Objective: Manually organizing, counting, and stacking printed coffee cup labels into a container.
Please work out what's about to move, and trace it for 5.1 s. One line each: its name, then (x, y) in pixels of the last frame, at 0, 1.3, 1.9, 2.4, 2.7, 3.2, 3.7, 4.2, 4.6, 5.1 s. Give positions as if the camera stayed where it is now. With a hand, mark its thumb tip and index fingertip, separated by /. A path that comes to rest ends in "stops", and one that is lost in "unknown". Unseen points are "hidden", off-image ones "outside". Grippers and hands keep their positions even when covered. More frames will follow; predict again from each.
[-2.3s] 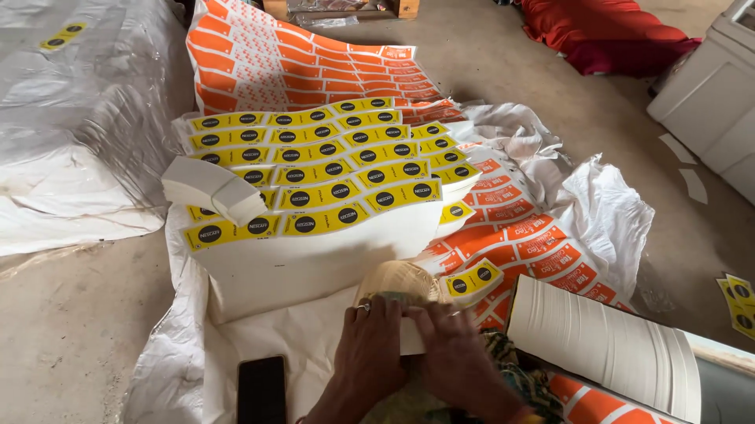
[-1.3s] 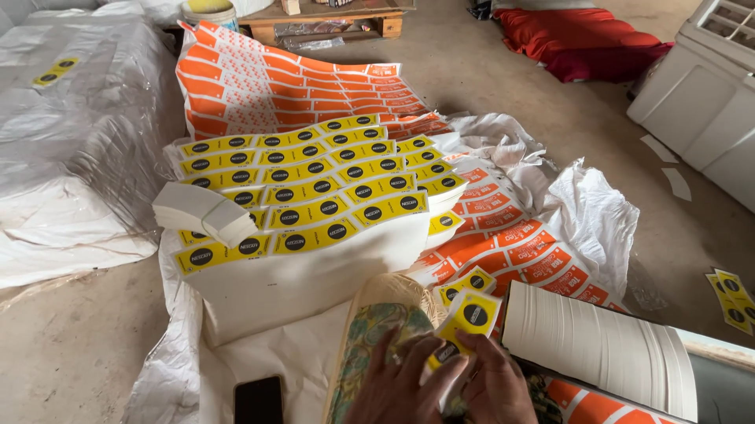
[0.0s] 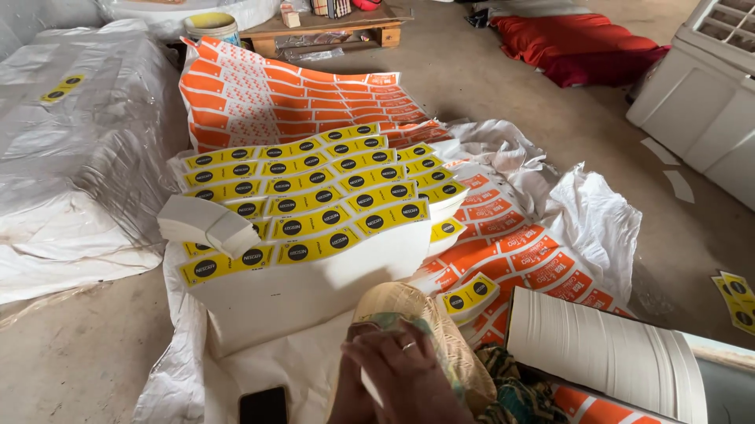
bundle of yellow Nescafe cup labels: (372, 384) (434, 348) (451, 349) (739, 339) (686, 341) (682, 352) hidden hidden hidden hidden
bundle of yellow Nescafe cup labels: (470, 298) (470, 298) (470, 298) (470, 298) (470, 298) (470, 298) (470, 298) (479, 275) (482, 280) (490, 252)
left hand: (405, 370)/(393, 331) (398, 366)/(399, 326) (422, 366)/(432, 312) (462, 272)/(464, 261) (459, 278)/(460, 267) (462, 276)/(463, 267) (463, 273)/(465, 262) (476, 302)/(462, 267) (478, 310)/(458, 260) (509, 272)/(479, 242)
right hand: (376, 391)/(359, 340) (444, 374)/(441, 327) (480, 375)/(482, 323) (729, 339)/outside (681, 344)/(717, 351) (669, 358)/(696, 365) (676, 363)/(697, 366) (717, 345)/(741, 350) (719, 340)/(739, 342) (601, 326)/(617, 296)

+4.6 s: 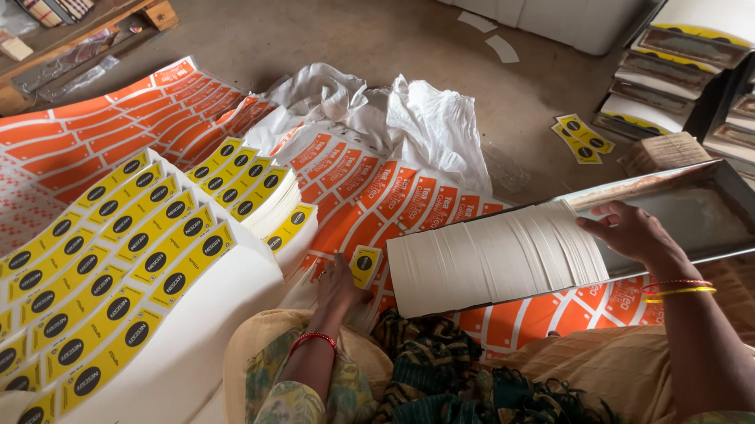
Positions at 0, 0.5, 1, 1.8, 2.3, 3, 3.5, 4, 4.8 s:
bundle of yellow Nescafe cup labels: (363, 267) (338, 252) (283, 395) (277, 403) (254, 410) (292, 404) outside outside (262, 421)
left hand: (374, 298)/(337, 254) (368, 261)/(332, 240) unknown
right hand: (580, 224)/(598, 215) (469, 276)/(473, 238) (308, 406)/(292, 368) outside/(229, 418) outside (297, 421)/(290, 381) outside/(264, 416) outside outside/(238, 401)

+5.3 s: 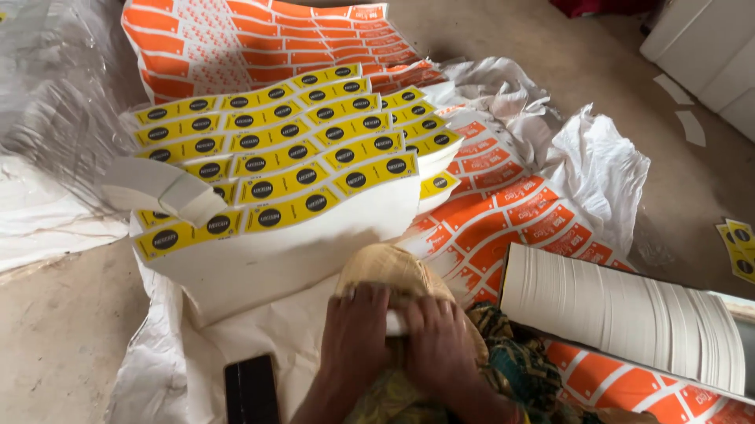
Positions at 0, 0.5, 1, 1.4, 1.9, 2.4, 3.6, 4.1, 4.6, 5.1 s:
bundle of yellow Nescafe cup labels: (395, 322) (388, 307) (374, 327) (383, 315) (388, 314) (391, 313) (397, 315) (389, 320) (497, 248) (696, 302)
left hand: (390, 328)/(383, 296) (363, 323)/(357, 301) (385, 331)/(378, 313) (388, 324)/(380, 302) (392, 326)/(386, 302) (392, 329)/(387, 308) (391, 327)/(390, 298) (382, 330)/(380, 305) (395, 324)/(395, 279) (471, 199)/(464, 137)
right hand: (403, 332)/(400, 298) (419, 320)/(420, 287) (396, 352)/(411, 293) (399, 355)/(395, 298) (421, 353)/(410, 305) (422, 355)/(436, 289) (411, 343)/(398, 302) (402, 342)/(397, 292) (552, 315)/(551, 278) (707, 308)/(722, 315)

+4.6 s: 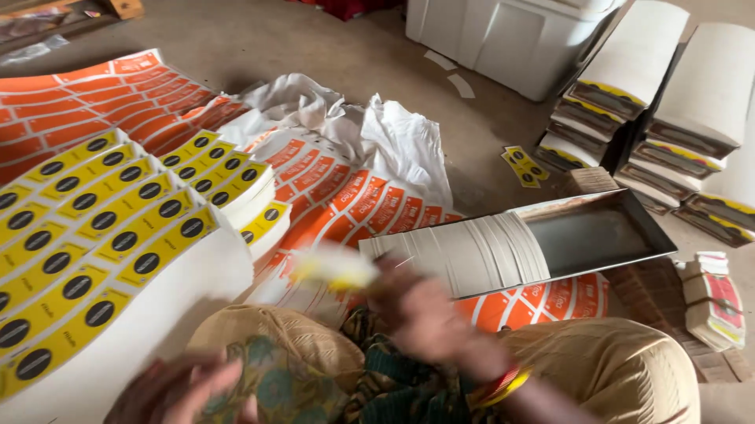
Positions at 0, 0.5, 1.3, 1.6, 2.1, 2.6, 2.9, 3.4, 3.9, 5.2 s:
bundle of yellow Nescafe cup labels: (334, 270) (517, 236) (520, 253) hidden hidden hidden hidden hidden hidden hidden
left hand: (246, 409)/(228, 359) (252, 252)/(219, 187) (298, 215)/(263, 163) (294, 237)/(261, 193) (273, 247)/(259, 237) (279, 240)/(278, 234) (275, 240)/(280, 236) (278, 240)/(283, 238) (277, 238)/(283, 234) (274, 236)/(282, 230)
right hand: (403, 313)/(390, 278) (524, 238)/(535, 239) (521, 246)/(525, 244) (519, 227)/(524, 219) (510, 231)/(523, 245) (507, 227)/(521, 242) (507, 229)/(508, 224) (503, 229)/(496, 222) (492, 229)/(499, 207) (563, 215)/(574, 190)

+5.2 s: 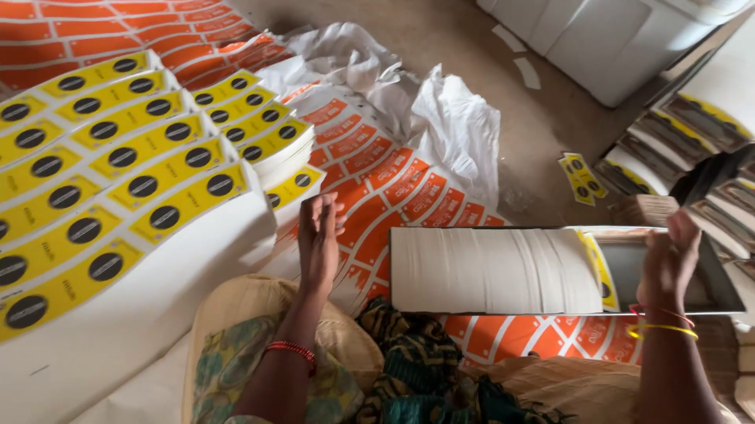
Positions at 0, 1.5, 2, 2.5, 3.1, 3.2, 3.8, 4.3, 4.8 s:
left hand: (326, 203)/(332, 196) (327, 206)/(337, 206) (328, 207)/(339, 208) (329, 208)/(342, 209) stops
right hand: (656, 235)/(676, 209) (584, 254)/(593, 261) (586, 257)/(598, 248) (586, 237)/(588, 228) (581, 230)/(572, 225) (578, 229)/(567, 225) (578, 229)/(569, 226) (571, 227)/(569, 225) (573, 230)/(575, 227)

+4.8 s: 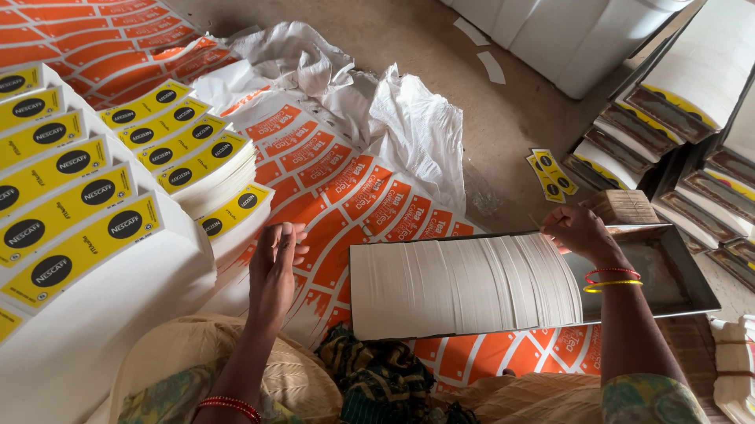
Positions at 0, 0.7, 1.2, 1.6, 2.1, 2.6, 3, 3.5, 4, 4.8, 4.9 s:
left hand: (283, 226)/(301, 227) (282, 227)/(301, 228) (282, 226)/(301, 228) (282, 226)/(302, 228) (282, 225)/(302, 227) (282, 224)/(302, 226) (287, 223)/(304, 223) (340, 241)/(329, 231) (345, 252)/(335, 242) (151, 109)/(133, 99) (146, 113)/(126, 100)
right hand: (544, 230)/(547, 226) (540, 230)/(545, 228) (544, 231)/(546, 229) (546, 234)/(538, 233) (545, 236)/(539, 237) (553, 238)/(547, 236) (569, 261)/(562, 266) (485, 284)/(476, 259) (466, 292)/(454, 277) (319, 222)/(317, 211) (294, 200)/(295, 186)

